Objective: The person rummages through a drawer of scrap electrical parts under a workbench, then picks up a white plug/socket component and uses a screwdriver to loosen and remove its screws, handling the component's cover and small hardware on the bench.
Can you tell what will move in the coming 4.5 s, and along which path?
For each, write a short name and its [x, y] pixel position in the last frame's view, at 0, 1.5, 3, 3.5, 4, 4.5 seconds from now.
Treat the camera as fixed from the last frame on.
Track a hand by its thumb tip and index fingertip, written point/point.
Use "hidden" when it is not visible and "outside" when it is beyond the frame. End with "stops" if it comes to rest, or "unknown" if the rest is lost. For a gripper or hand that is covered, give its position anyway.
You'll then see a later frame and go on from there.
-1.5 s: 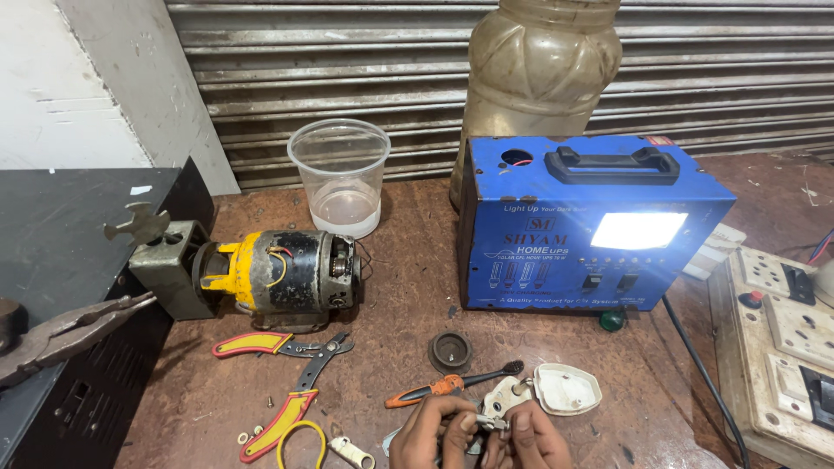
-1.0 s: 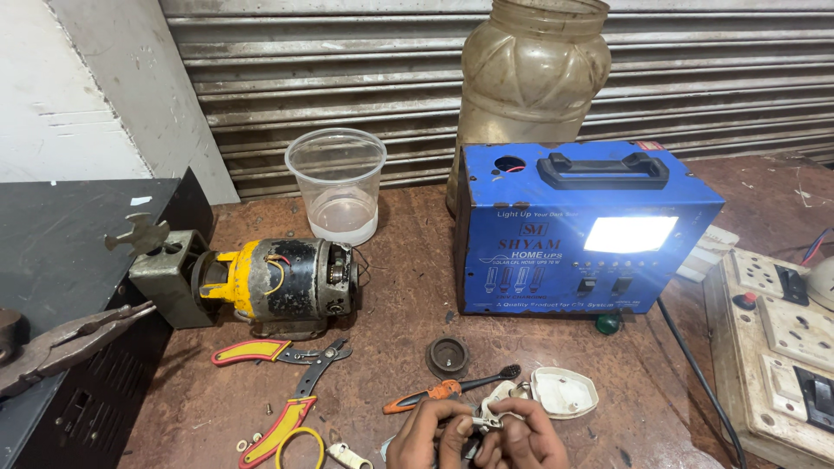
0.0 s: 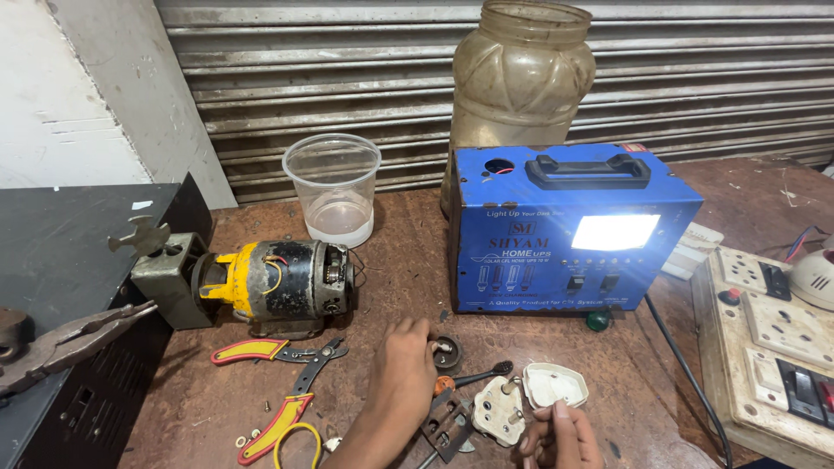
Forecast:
white three-pin plug base: [499, 409] [514, 408] [486, 429] [479, 396] [487, 382] [498, 390]
dark rusty metal tool: [447, 427] hidden [491, 404] [489, 376] [493, 367] hidden
left hand: [430, 345]/[426, 337] [525, 445]/[493, 416] [458, 415]/[487, 390] [477, 378]/[494, 357] [490, 378]/[501, 342] [493, 372]/[510, 347]
right hand: [563, 412]/[542, 417] [557, 409]/[525, 394] [502, 405]/[479, 403] [497, 368]/[476, 363] [496, 351]/[478, 352] [499, 358]/[487, 359]

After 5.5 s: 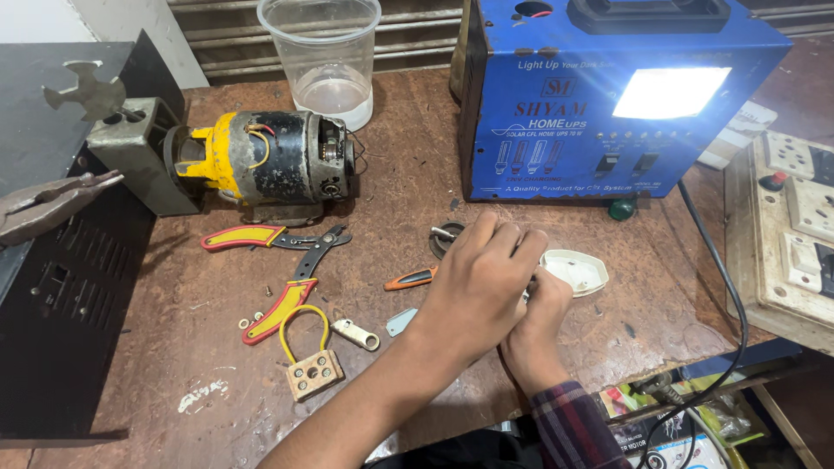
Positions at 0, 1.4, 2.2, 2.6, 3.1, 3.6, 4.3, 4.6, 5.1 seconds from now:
dark rusty metal tool: hidden hidden hidden hidden hidden [508, 264] [484, 263] [468, 262] [470, 325]
left hand: [509, 276]/[533, 240] [551, 294]/[569, 274] [539, 286]/[553, 272] [553, 279]/[547, 265] [542, 274]/[529, 264] [505, 258]/[498, 247] [487, 267]/[477, 241] [482, 258]/[477, 249] [467, 301]/[452, 280]
right hand: [516, 271]/[506, 277] [558, 251]/[527, 240] [514, 279]/[519, 265] [516, 278]/[517, 269] [531, 271]/[517, 264] [551, 256]/[527, 224] [512, 268]/[507, 229] [508, 269]/[506, 230] [550, 258]/[534, 229]

